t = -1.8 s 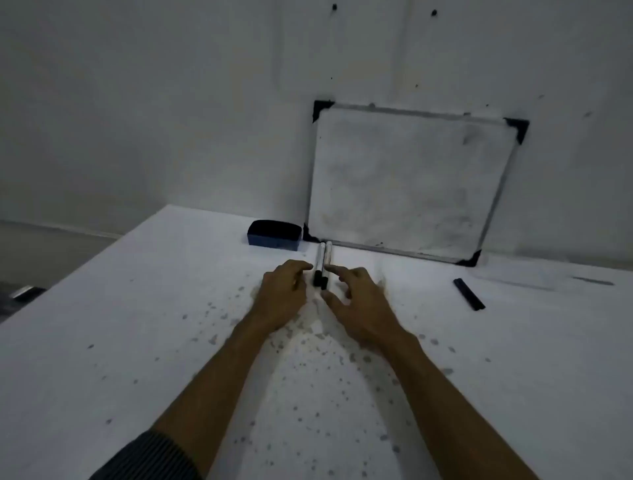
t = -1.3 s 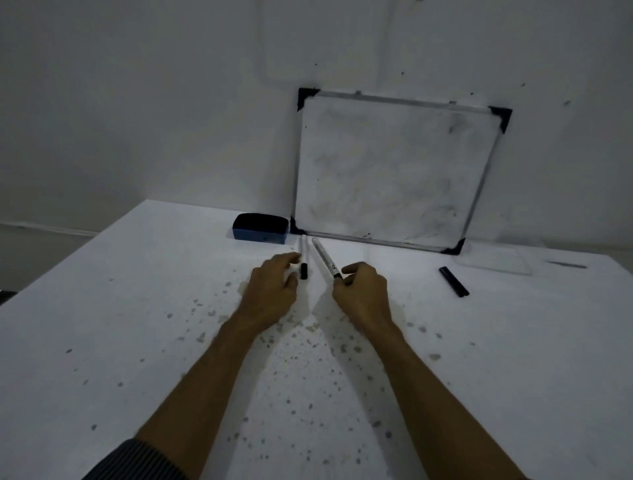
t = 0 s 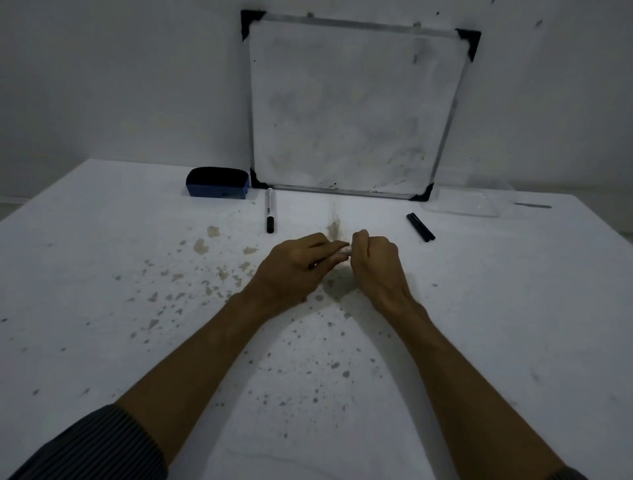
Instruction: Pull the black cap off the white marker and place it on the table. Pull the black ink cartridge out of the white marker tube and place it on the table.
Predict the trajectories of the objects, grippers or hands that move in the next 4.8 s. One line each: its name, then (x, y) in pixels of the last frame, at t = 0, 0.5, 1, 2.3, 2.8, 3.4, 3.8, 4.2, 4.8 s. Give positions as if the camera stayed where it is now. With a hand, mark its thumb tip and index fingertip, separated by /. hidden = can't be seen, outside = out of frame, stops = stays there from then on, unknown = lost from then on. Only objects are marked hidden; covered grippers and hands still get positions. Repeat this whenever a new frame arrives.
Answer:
white marker with black cap: (342, 251) (345, 250) (345, 255) (328, 263) (310, 238) (317, 243) (329, 254) (335, 237) (317, 224)
small white marker end plug: hidden hidden (355, 254) (348, 260) (351, 247) (339, 258) stops
left hand: (341, 250)/(345, 238) (340, 255)/(342, 237) (341, 255)/(343, 239) (325, 256)/(330, 277) (310, 233)/(312, 260) (321, 241)/(331, 236) (333, 248)/(331, 238) (327, 239)/(332, 252) (304, 219)/(317, 218)
right hand: (363, 230)/(361, 259) (360, 229)/(357, 262) (362, 223)/(354, 263) (359, 239)/(353, 261) (354, 241)/(358, 240) (336, 260)/(344, 252) (346, 240)/(339, 231) (345, 236)/(340, 225) (341, 234)/(343, 227)

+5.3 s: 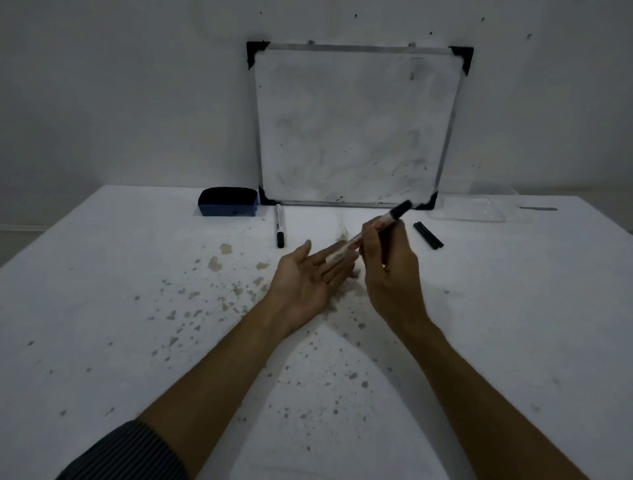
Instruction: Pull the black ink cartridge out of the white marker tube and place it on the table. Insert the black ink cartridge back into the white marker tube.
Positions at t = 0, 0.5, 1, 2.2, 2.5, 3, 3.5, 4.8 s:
white marker with black cap: (368, 233) (375, 236) (391, 236) (414, 278) (414, 278) (414, 278) (396, 274) (369, 243)
black ink cartridge: hidden (322, 266) (329, 256) (490, 178) (474, 205) (479, 217) stops
black ink cartridge: (425, 236) (425, 236) (425, 236) (425, 236) (425, 236) (425, 236) (425, 236) (411, 225)
left hand: (314, 245)/(346, 254) (330, 247)/(349, 251) (328, 256)/(336, 248) (488, 180)/(483, 179) (480, 198)/(475, 194) (462, 215)/(457, 211) (373, 278)/(376, 255) (372, 245)/(370, 233)
right hand: (366, 232)/(360, 238) (377, 229)/(364, 240) (389, 238)/(387, 240) (494, 252)/(506, 235) (495, 251)/(505, 235) (502, 259)/(499, 255) (390, 296)/(404, 285) (429, 239)/(429, 239)

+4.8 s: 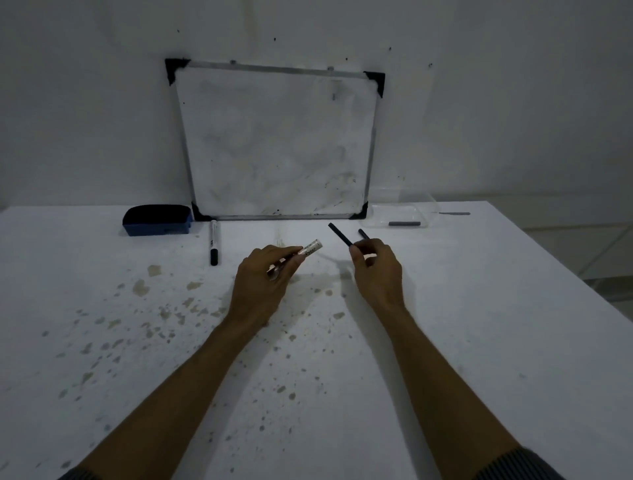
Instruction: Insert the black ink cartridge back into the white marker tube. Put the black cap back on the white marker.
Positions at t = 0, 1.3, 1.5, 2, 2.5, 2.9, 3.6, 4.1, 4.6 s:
white marker with black cap: (295, 257) (254, 247) (247, 242) (254, 244) (283, 274) (283, 272) (290, 270) (274, 266) (275, 237)
small white marker end plug: (305, 301) (305, 301) (264, 298) (303, 256) (320, 253) (310, 259) (305, 262) hidden hidden
left hand: (300, 258)/(299, 246) (247, 243)/(260, 253) (241, 242)/(254, 252) (253, 241)/(266, 248) (293, 269)/(295, 262) (291, 265)/(292, 259) (290, 265)/(298, 260) (265, 245)/(278, 252) (215, 238)/(212, 239)
right hand: (356, 248)/(357, 248) (282, 280)/(280, 265) (247, 306)/(258, 285) (309, 261)/(301, 257) (326, 251)/(317, 248) (311, 261)/(307, 251) (309, 264)/(305, 254) (283, 273)/(292, 268) (276, 252)/(285, 254)

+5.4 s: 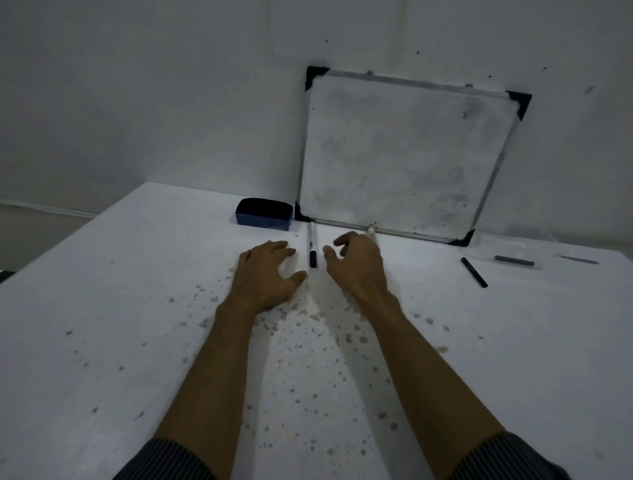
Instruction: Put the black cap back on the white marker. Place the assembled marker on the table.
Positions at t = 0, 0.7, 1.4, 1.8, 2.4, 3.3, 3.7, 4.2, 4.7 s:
white marker with black cap: (313, 244) (354, 262) (394, 291) (404, 297) (404, 313) (391, 297) (425, 310) (391, 311) (394, 309)
small black marker end cap: hidden (348, 224) (416, 284) hidden hidden (419, 261) (403, 273) hidden hidden
left hand: (305, 270)/(290, 244) (303, 231)/(323, 243) (397, 289)/(401, 278) (404, 301)/(405, 285) (404, 306)/(402, 323) (399, 277)/(400, 281) (385, 264)/(393, 267) (377, 280)/(370, 315) (389, 287)/(383, 319)
right hand: (326, 248)/(338, 244) (360, 277)/(356, 282) (419, 271)/(407, 288) (428, 278)/(418, 314) (424, 279)/(418, 319) (419, 277)/(412, 286) (416, 285)/(402, 297) (393, 306)/(382, 306) (398, 302)/(387, 305)

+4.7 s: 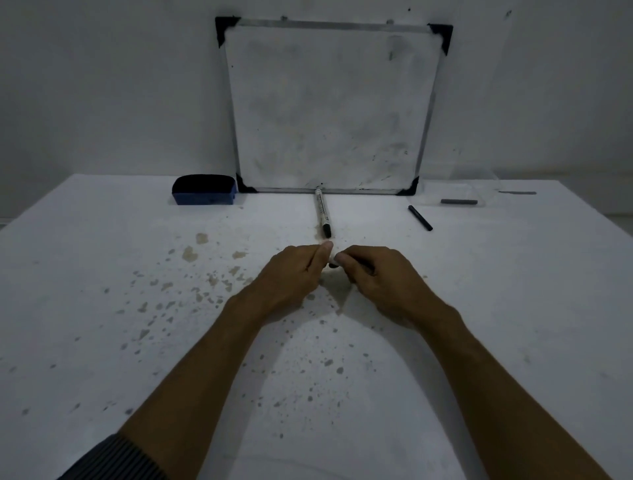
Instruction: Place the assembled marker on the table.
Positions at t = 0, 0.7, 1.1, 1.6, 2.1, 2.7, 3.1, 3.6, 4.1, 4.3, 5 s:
white marker with black cap: (335, 261) (367, 260) (368, 229) (327, 207) (328, 216) (336, 223) (344, 262) (359, 264) (377, 265) stops
black ink cartridge: hidden hidden hidden hidden (368, 249) (369, 232) (381, 239) (465, 217) (453, 172) (443, 187) (449, 194)
left hand: (330, 242)/(327, 274) (314, 252)/(309, 242) (346, 255)/(340, 223) (319, 215)/(330, 214) (319, 216)/(331, 221) (328, 230)/(335, 240) (335, 263)/(329, 251) (432, 237)/(409, 215) (442, 245)/(405, 218) (442, 245)/(404, 216) (403, 222)/(393, 220)
right hand: (338, 254)/(331, 260) (357, 235)/(354, 232) (382, 222)/(380, 215) (380, 232)/(352, 236) (361, 233)/(349, 243) (379, 244)/(374, 237) (392, 246)/(389, 242) (479, 225)/(476, 223) (462, 173)/(460, 172) (452, 187)/(455, 189) (434, 226)/(426, 227)

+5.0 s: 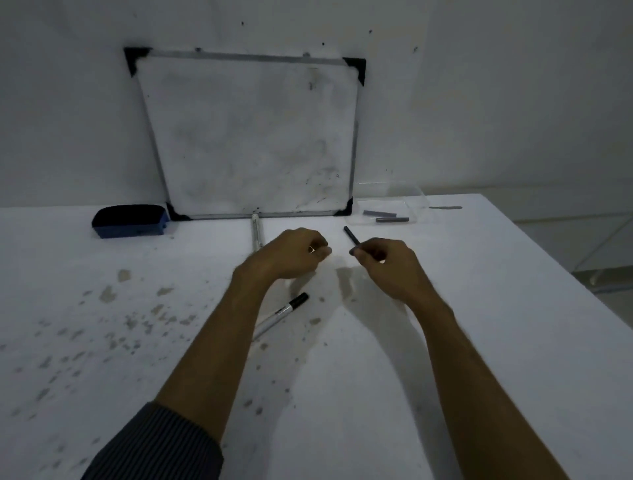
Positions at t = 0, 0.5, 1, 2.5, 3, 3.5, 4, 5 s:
white marker with black cap: (277, 318) (272, 337) (275, 284) (252, 299) (247, 292) (248, 298) (235, 315) (176, 309)
black ink cartridge: (352, 237) (352, 237) (355, 240) (327, 250) (323, 255) hidden hidden hidden
left hand: (329, 248)/(323, 245) (287, 312)/(278, 307) (282, 257)/(295, 260) (272, 275)/(274, 274) (265, 273)/(265, 268) (270, 276)/(270, 267) (275, 291)/(272, 270) (225, 281)/(232, 264)
right hand: (358, 251)/(353, 251) (338, 279)/(332, 277) (352, 256)/(366, 243) (345, 256)/(331, 259) (341, 259)/(332, 255) (309, 269)/(306, 253) (301, 273)/(296, 261) (281, 266)/(278, 256)

